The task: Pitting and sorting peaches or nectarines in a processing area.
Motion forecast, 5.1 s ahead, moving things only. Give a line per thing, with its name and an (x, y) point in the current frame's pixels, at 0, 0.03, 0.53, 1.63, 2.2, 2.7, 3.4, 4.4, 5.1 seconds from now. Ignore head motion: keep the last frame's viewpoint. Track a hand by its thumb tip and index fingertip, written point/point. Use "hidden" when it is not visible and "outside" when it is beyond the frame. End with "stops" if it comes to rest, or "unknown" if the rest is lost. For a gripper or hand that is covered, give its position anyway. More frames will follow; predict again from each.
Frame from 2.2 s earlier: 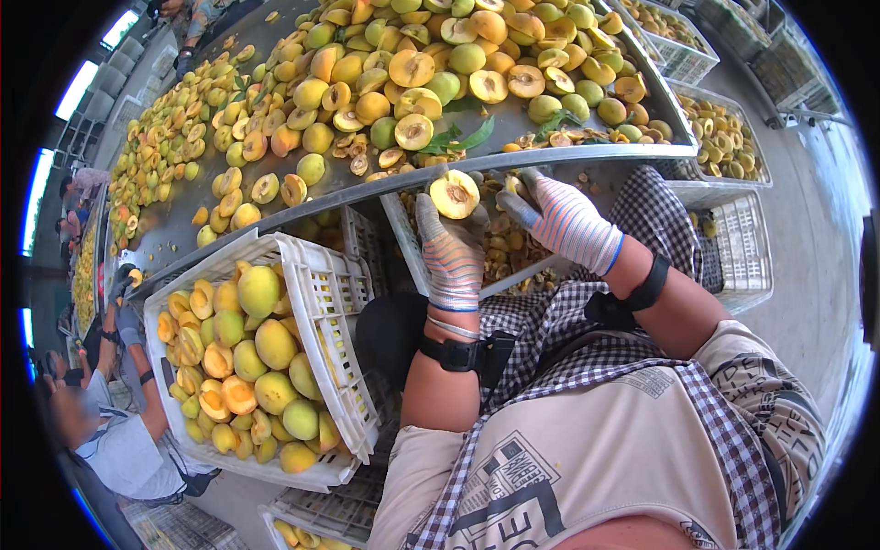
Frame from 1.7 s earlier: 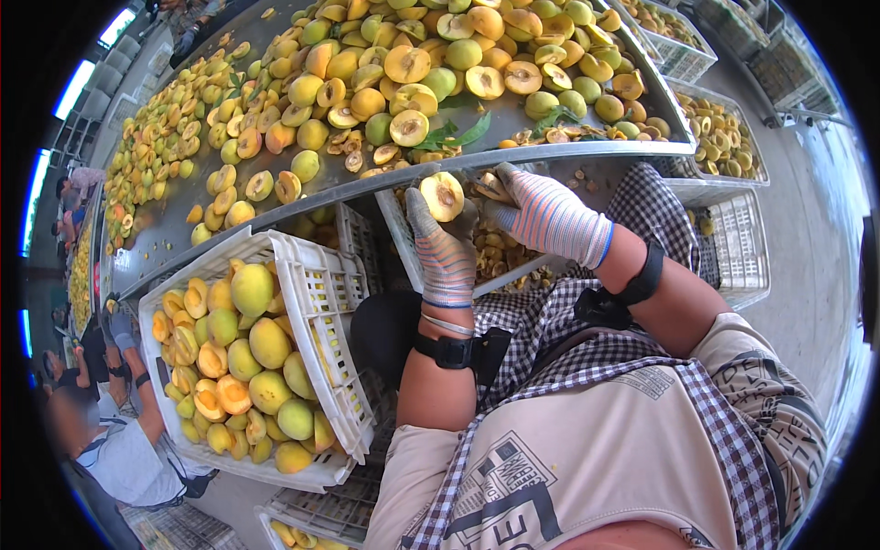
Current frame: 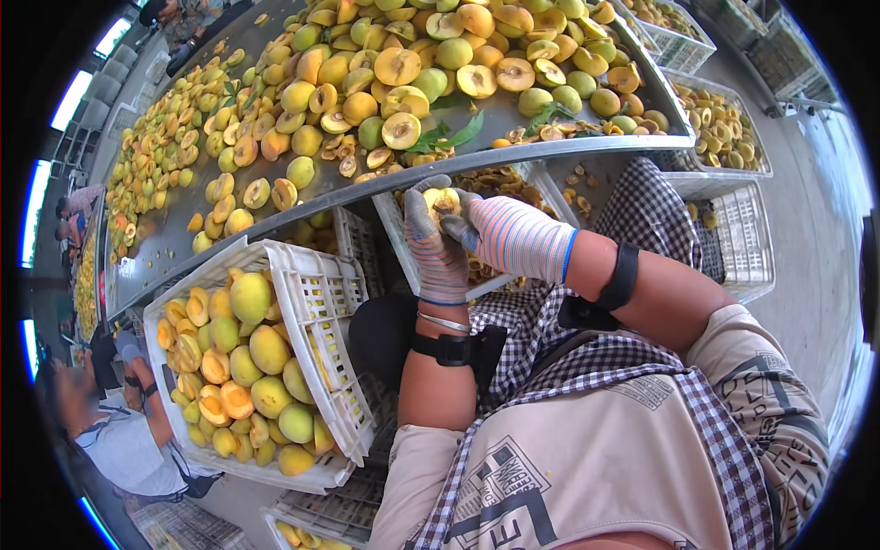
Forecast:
wooden-handled pitting knife: (461, 208) (461, 208) (458, 211) (509, 201) (484, 169) (460, 140) (421, 141) stops
pale yellow peach half: (441, 203) (442, 204) (443, 201) (430, 204) (681, 135) hidden hidden hidden hidden
left hand: (411, 193)/(436, 180) (412, 193)/(437, 180) (412, 192)/(443, 179) (400, 192)/(422, 181) (675, 170)/(637, 90) (452, 153)/(461, 146) (432, 151)/(413, 146) stops
right hand: (451, 226)/(469, 215) (452, 228)/(470, 217) (449, 229)/(462, 222) (517, 226)/(525, 206) (549, 200)/(529, 197) (531, 138)/(528, 101) (555, 113)/(564, 93) stops

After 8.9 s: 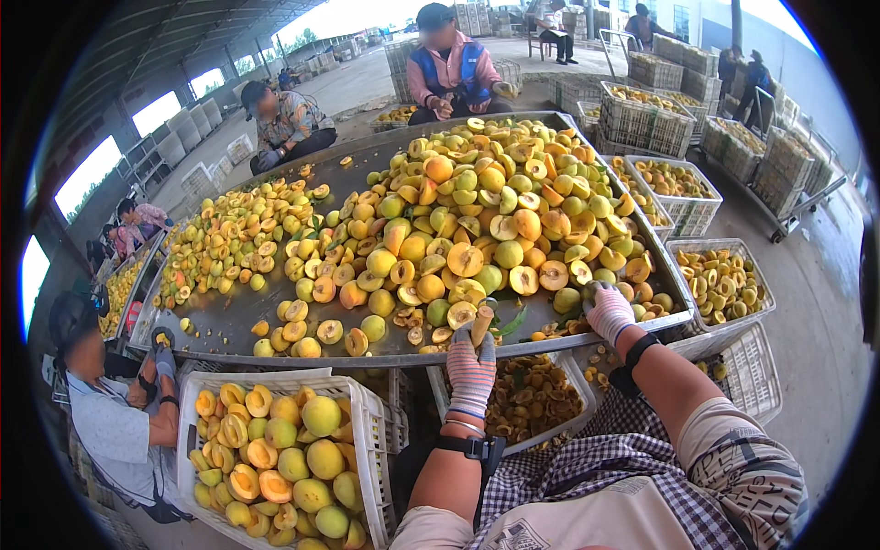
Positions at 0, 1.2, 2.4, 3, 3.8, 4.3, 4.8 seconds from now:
wooden-handled pitting knife: (481, 323) (507, 328) (640, 254) (604, 269) (608, 264) (600, 268) (604, 261)
left hand: (489, 334)/(477, 329) (497, 336)/(506, 327) (406, 242)/(382, 228) (414, 262)/(404, 255) (499, 204)/(479, 178) (489, 182)/(468, 174) (515, 250)/(501, 235)
right hand: (588, 302)/(594, 289) (499, 353)/(501, 321) (635, 246)/(626, 252) (600, 275)/(593, 277) (603, 270)/(595, 272) stops

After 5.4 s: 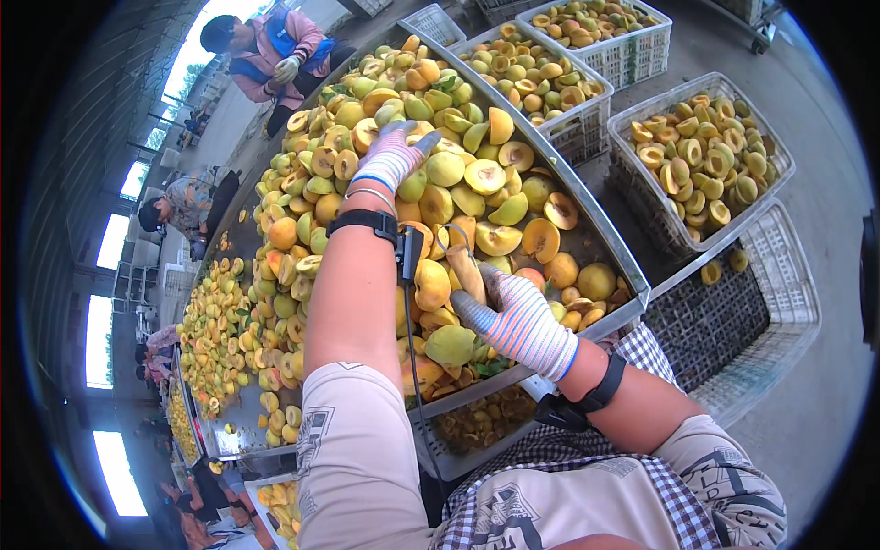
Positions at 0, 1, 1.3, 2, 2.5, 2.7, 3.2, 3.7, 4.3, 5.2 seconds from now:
wooden-handled pitting knife: (466, 274) (533, 310) (490, 389) (453, 421) (425, 431) (420, 431) (417, 436) (425, 434) (429, 437) (423, 439)
yellow peach half: hidden (350, 370) (393, 446) (418, 436) (407, 443) (402, 444) (402, 449) (413, 443) stops
left hand: (433, 138)/(407, 125) (331, 375)/(350, 340) (370, 441)/(390, 422) (415, 447)/(415, 422) (385, 453)/(396, 419) (389, 456)/(394, 425) (390, 459)/(392, 433) (391, 448)/(402, 424) stops
right hand: (455, 299)/(466, 298) (509, 332)/(507, 325) (487, 415)/(494, 377) (455, 441)/(453, 421) (441, 451)/(445, 432) (440, 453)/(443, 432) (443, 456)/(442, 438) (447, 452)/(448, 434) (442, 456)/(448, 434) (426, 456)/(441, 439)

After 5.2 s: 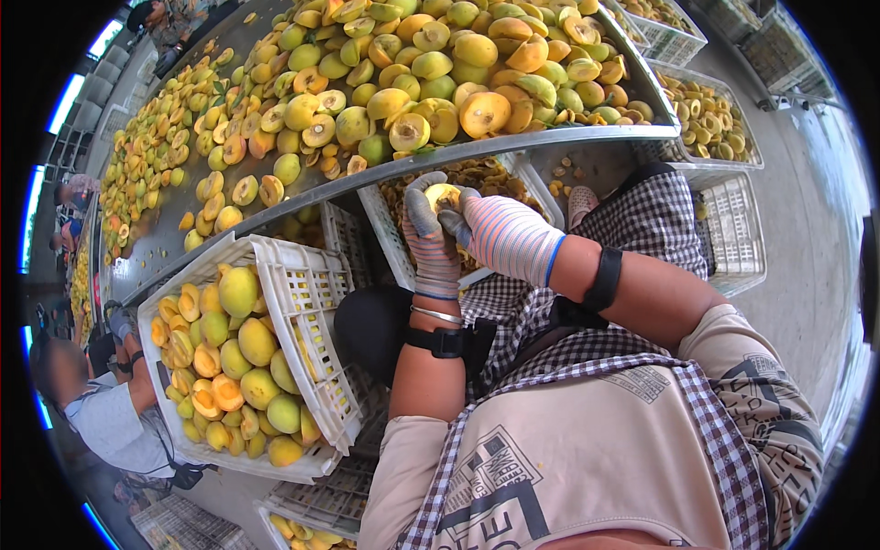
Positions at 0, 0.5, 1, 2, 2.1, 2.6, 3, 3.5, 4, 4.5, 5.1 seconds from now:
wooden-handled pitting knife: (454, 202) (455, 203) (457, 210) (462, 213) (464, 212) (473, 205) (469, 208) (477, 217) (479, 221) (491, 197) (510, 199)
yellow peach half: (441, 198) (443, 199) (446, 206) (447, 210) (451, 210) (455, 198) (458, 200) (455, 199) (454, 196) (424, 214) (678, 199)
left hand: (415, 192)/(439, 180) (412, 194)/(440, 180) (421, 196)/(442, 184) (438, 198)/(449, 186) (446, 196)/(454, 188) (425, 192)/(452, 181) (433, 189)/(462, 184) (426, 189)/(455, 179) (435, 191)/(456, 178) (414, 190)/(428, 189) (658, 167)/(632, 95)
right hand: (455, 223)/(472, 211) (450, 220)/(468, 210) (460, 234)/(475, 216) (471, 242)/(482, 227) (478, 247)/(486, 230) (451, 218)/(462, 216) (467, 234)/(482, 219) (453, 209)/(464, 244) (457, 219)/(470, 242) (508, 231)/(504, 209) (498, 222)/(492, 215)

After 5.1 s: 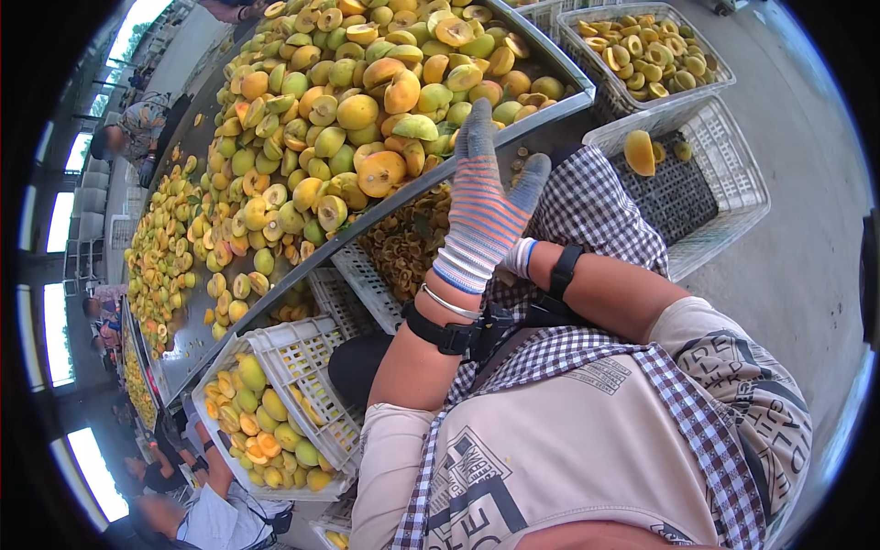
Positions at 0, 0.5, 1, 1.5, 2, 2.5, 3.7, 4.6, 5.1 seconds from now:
wooden-handled pitting knife: (441, 234) (459, 227) (433, 241) (397, 253) (386, 256) (392, 262) (392, 261) (404, 254) (392, 255)
large orange peach half: (381, 173) (366, 180) (355, 259) (370, 262) (360, 270) (364, 272) (380, 261) stops
left hand: (544, 164)/(481, 103) (377, 176)/(347, 170) (337, 269)/(351, 239) (376, 269)/(355, 244) (354, 290)/(343, 254) (352, 288)/(347, 255) (353, 267)/(372, 246) (368, 260)/(370, 246) (354, 262)/(369, 241)
right hand: (442, 255)/(444, 244) (446, 242)/(458, 235) (438, 256)/(436, 243) (395, 273)/(416, 250) (403, 279)/(412, 257) (406, 283)/(414, 257) (408, 287)/(420, 264) (408, 286)/(424, 264) (385, 274)/(416, 281)

